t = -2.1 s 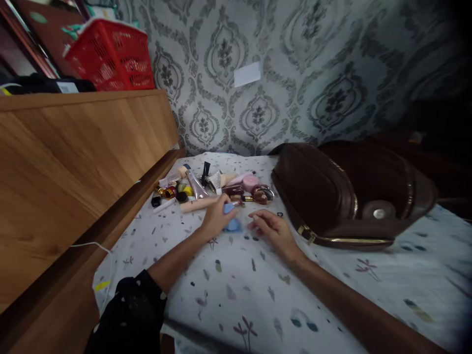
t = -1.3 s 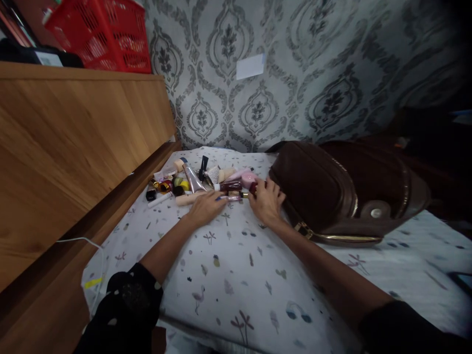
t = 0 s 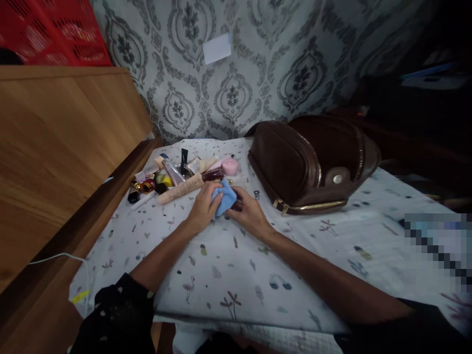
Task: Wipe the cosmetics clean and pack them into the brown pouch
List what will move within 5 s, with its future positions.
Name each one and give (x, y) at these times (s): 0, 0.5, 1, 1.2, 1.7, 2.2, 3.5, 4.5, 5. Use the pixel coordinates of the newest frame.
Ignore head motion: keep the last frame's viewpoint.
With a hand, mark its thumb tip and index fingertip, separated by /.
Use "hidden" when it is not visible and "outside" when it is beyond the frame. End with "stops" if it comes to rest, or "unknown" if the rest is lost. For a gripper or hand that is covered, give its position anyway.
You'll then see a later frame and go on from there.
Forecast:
blue cloth: (224, 198) (211, 194) (217, 193) (205, 195) (214, 198) (208, 197) (207, 206) stops
red jar with rose-gold lid: (237, 205) (223, 198) (225, 202) (218, 201) (227, 204) (220, 206) (222, 212) stops
left hand: (222, 193)/(223, 188) (206, 185)/(206, 184) (214, 196)/(218, 194) (205, 194)/(208, 194) (214, 199)/(217, 197) (207, 195)/(210, 192) (214, 201)/(214, 203) (213, 202)/(214, 202) (209, 198)/(209, 198)
right hand: (224, 208)/(224, 190) (223, 209)/(225, 188) (218, 212)/(223, 191) (219, 211)/(221, 195) (217, 212)/(222, 193) (220, 215)/(217, 194) (219, 212)/(222, 202) (222, 224)/(219, 199) (226, 219)/(220, 204)

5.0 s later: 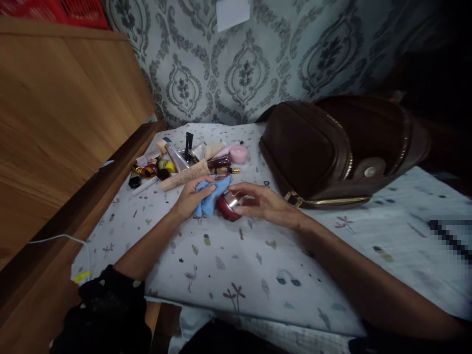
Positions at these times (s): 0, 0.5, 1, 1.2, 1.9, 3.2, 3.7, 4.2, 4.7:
red jar with rose-gold lid: (229, 206) (227, 205) (230, 208) (230, 208) (236, 188) (238, 191) (234, 201) (233, 202) (232, 206)
left hand: (216, 186)/(215, 186) (220, 189)/(219, 191) (221, 192)/(219, 193) (217, 187)/(217, 188) (219, 188)/(220, 188) (215, 181)/(214, 180) (220, 188)/(222, 186) (220, 186)/(224, 187) (218, 188)/(223, 193)
right hand: (234, 210)/(227, 193) (232, 212)/(227, 193) (236, 213)/(229, 196) (239, 214)/(231, 195) (248, 184)/(238, 175) (233, 198)/(238, 173) (228, 216)/(230, 193) (227, 216)/(228, 192) (226, 220)/(227, 201)

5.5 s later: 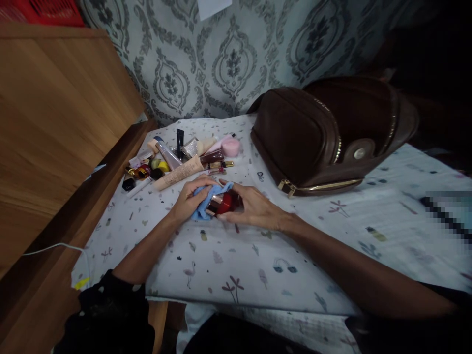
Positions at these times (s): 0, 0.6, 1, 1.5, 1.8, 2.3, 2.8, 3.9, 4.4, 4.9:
blue cloth: (206, 199) (214, 191) (212, 188) (214, 198) (209, 199) (211, 205) (297, 140) (285, 155) (279, 156) (280, 158)
red jar with rose-gold lid: (223, 204) (230, 196) (229, 185) (232, 199) (227, 199) (234, 187) (419, 1) hidden (268, 126) (269, 127)
left hand: (214, 186)/(222, 189) (219, 192)/(222, 187) (213, 182)/(217, 176) (220, 189)/(213, 188) (211, 184)/(211, 184) (220, 179)/(224, 183) (303, 117)/(322, 98) (283, 133)/(299, 131) (278, 134)/(293, 129) (276, 137)/(291, 129)
right hand: (218, 216)/(216, 192) (222, 194)/(220, 195) (230, 188)/(221, 179) (218, 216)/(220, 195) (217, 213)/(217, 191) (223, 198)/(227, 178) outside/(424, 21) (269, 122)/(276, 121) (262, 132)/(273, 122) (262, 134)/(271, 123)

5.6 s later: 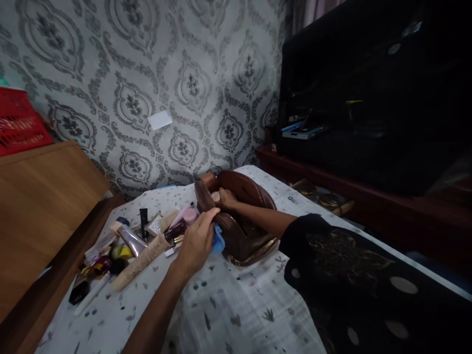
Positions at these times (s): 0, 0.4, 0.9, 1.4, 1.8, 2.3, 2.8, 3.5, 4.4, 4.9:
blue cloth: (218, 240) (218, 239) (204, 250) (196, 274) (190, 276) (178, 267) (161, 233) hidden hidden hidden
left hand: (211, 224)/(220, 210) (212, 223)/(220, 208) (199, 235)/(202, 223) (192, 273)/(196, 270) (186, 269)/(190, 270) (173, 261)/(176, 255) (160, 227)/(158, 227) (161, 240)/(165, 233) (158, 246)/(165, 234) (159, 247)/(163, 241)
right hand: (208, 203)/(216, 194) (210, 194)/(215, 187) (195, 201)/(192, 205) (186, 245)/(185, 242) (191, 251)/(187, 248) (190, 253)/(187, 254) stops

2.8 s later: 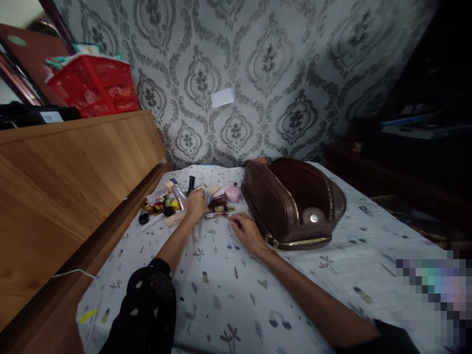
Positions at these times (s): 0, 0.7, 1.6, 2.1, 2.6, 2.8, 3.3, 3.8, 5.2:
left hand: (207, 194)/(204, 194) (206, 203)/(209, 200) (203, 208)/(209, 201) (203, 209)/(207, 206) (204, 209)/(206, 208) (204, 209)/(206, 208) (203, 208)/(206, 205) (210, 202)/(207, 201) (204, 206)/(206, 203)

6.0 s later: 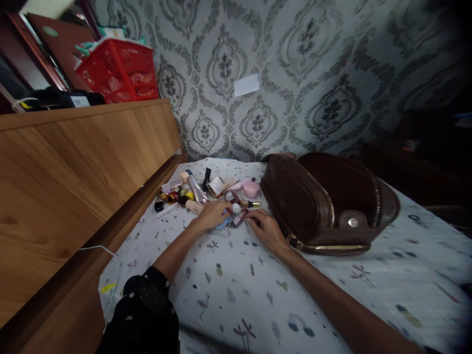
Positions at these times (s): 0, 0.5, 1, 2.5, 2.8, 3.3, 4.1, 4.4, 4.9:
blue cloth: (224, 222) (211, 208) (201, 198) (199, 205) hidden hidden hidden hidden hidden
long beige tube: (197, 207) (213, 217) stops
silver tube: (198, 190) (205, 197) (206, 197) (210, 197) (210, 197) (210, 199) (210, 199) (210, 198) (203, 193)
left hand: (226, 213)/(231, 213) (196, 192)/(203, 190) (200, 187)/(203, 185) (195, 195)/(202, 185) (196, 197)/(203, 187) (198, 198)/(204, 194) (197, 198)/(204, 196) (197, 197)/(204, 195) (232, 212)/(227, 204)

